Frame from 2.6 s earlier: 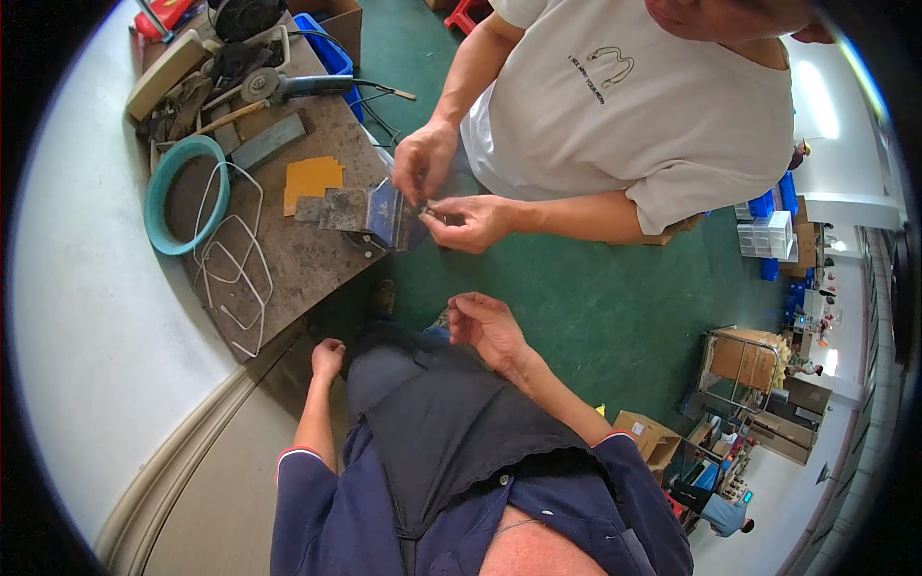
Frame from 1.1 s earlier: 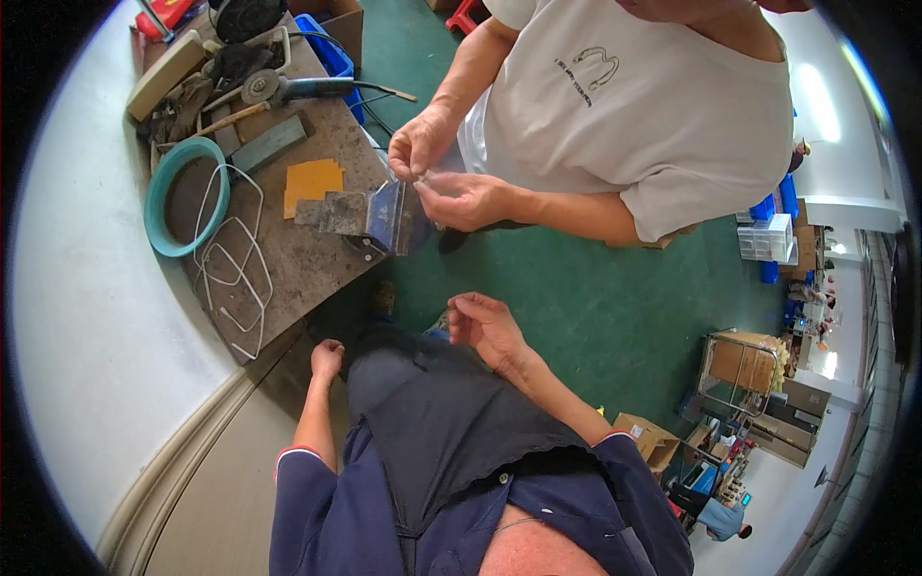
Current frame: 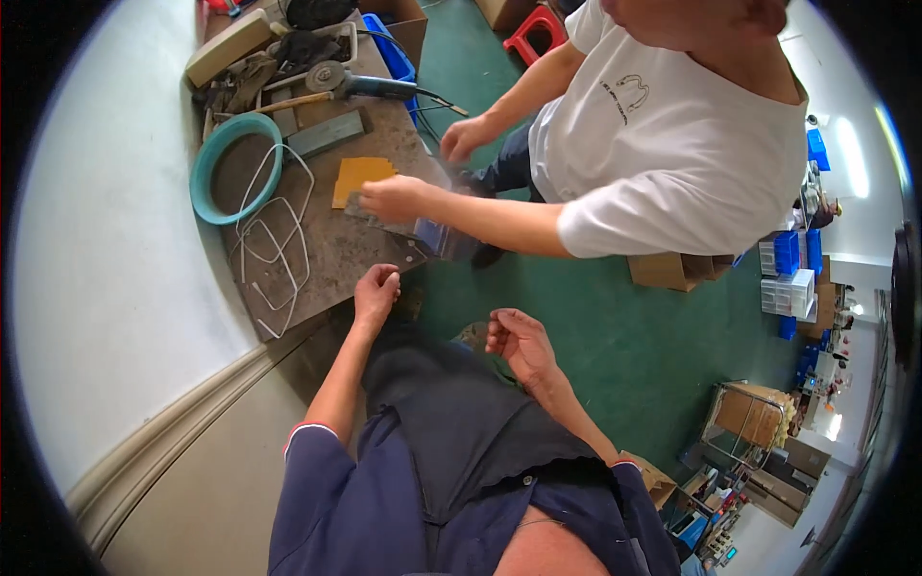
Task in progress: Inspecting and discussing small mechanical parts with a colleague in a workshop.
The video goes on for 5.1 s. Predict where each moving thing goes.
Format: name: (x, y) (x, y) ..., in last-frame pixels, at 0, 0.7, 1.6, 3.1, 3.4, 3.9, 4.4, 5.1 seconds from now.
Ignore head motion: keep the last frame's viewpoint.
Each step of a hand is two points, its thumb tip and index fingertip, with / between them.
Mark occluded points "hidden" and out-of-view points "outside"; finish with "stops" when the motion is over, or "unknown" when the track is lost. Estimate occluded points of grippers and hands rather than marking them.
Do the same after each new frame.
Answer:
left hand: (396, 274)/(397, 270) (365, 342)/(363, 340) (363, 337)/(361, 336) (346, 321)/(346, 322) (365, 325)/(363, 324) (386, 335)/(382, 335) (363, 318)/(360, 316) (304, 462)/(307, 451)
right hand: (504, 313)/(495, 317) (495, 309)/(486, 313) (497, 304)/(489, 307) (495, 275)/(484, 280) (520, 260)/(511, 265) (545, 249)/(536, 252) (515, 237)/(506, 240) (506, 235)/(496, 239)

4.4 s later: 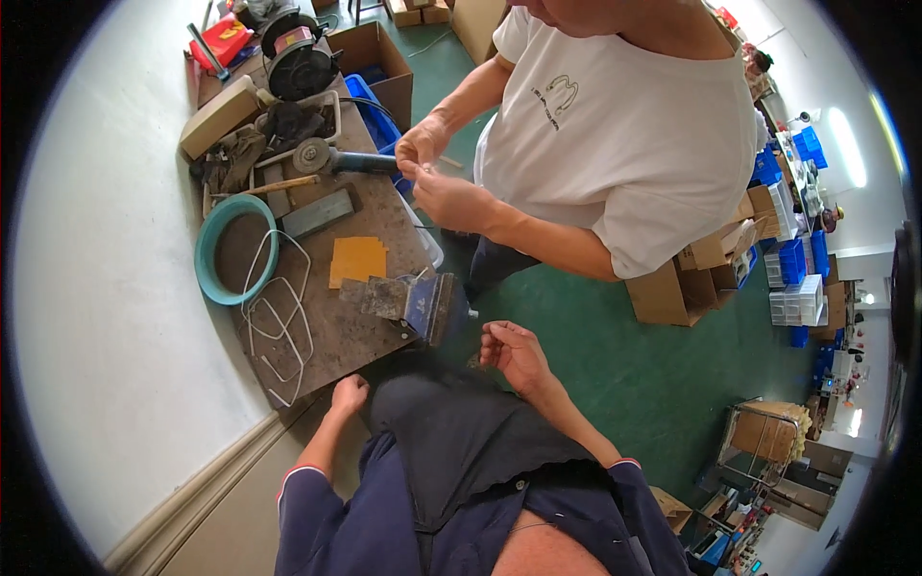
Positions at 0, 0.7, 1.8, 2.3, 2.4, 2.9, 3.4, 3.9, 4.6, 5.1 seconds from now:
left hand: (367, 386)/(364, 383) (318, 512)/(320, 502) (384, 484)/(400, 465) (387, 477)/(403, 460) (385, 477)/(402, 460) (386, 474)/(402, 460) (373, 473)/(390, 464) (375, 410)/(380, 406) (756, 487)/(756, 500) (813, 297)/(815, 333)
right hand: (497, 325)/(489, 329) (488, 325)/(478, 329) (489, 329)/(481, 333) (485, 326)/(477, 330) (485, 325)/(478, 329) (481, 327)/(475, 329) (486, 333)/(481, 335) (523, 353)/(515, 353) (625, 366)/(619, 366) (664, 306)/(659, 304)

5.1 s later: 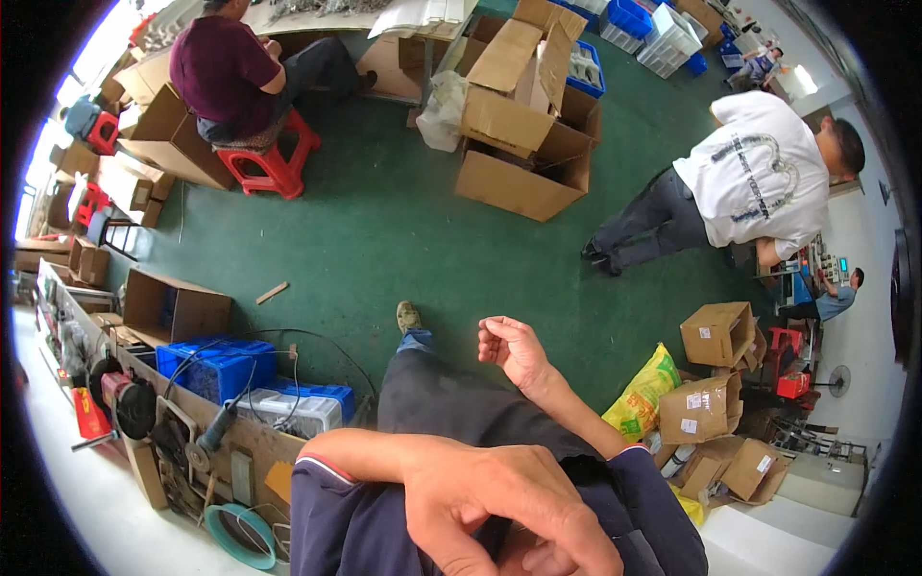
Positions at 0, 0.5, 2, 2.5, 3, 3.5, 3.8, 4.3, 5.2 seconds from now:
left hand: outside (235, 246)/(302, 252) (121, 102)/(135, 110) (123, 120)/(142, 115) (187, 82)/(194, 89) (225, 68)/(239, 83) (253, 154)/(256, 155) (250, 205)/(250, 207) (254, 224)/(250, 230)
right hand: (490, 322)/(483, 326) (396, 216)/(392, 222) (228, 138)/(228, 139) (240, 132)/(240, 138) (282, 130)/(281, 135) (302, 127)/(300, 131) (299, 126)/(298, 131) (294, 132)/(292, 138) (289, 138)/(288, 143)

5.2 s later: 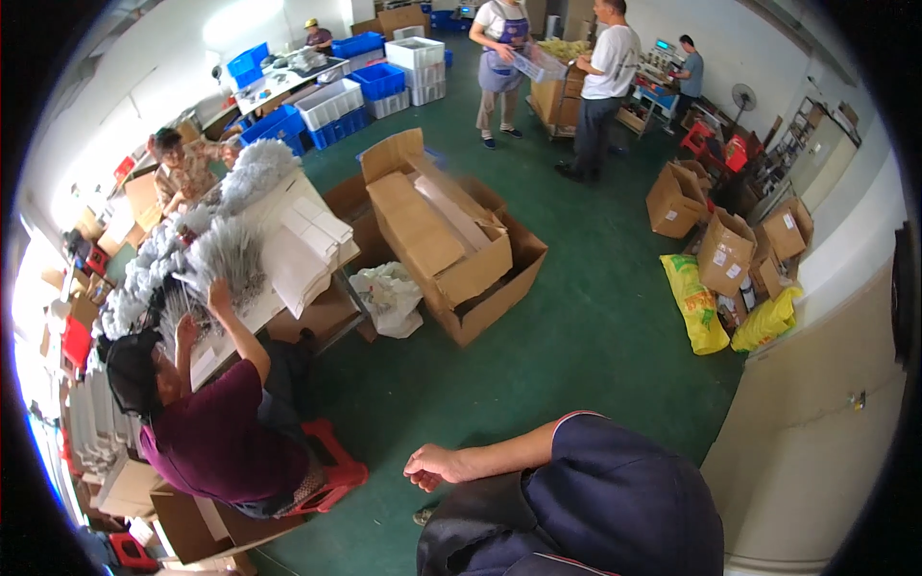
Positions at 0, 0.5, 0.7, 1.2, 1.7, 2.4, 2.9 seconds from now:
left hand: (411, 534)/(409, 539) outside outside outside outside outside outside
right hand: (406, 471)/(408, 474) (377, 506)/(379, 509) (356, 551)/(360, 553) outside outside (220, 574)/(220, 574) outside

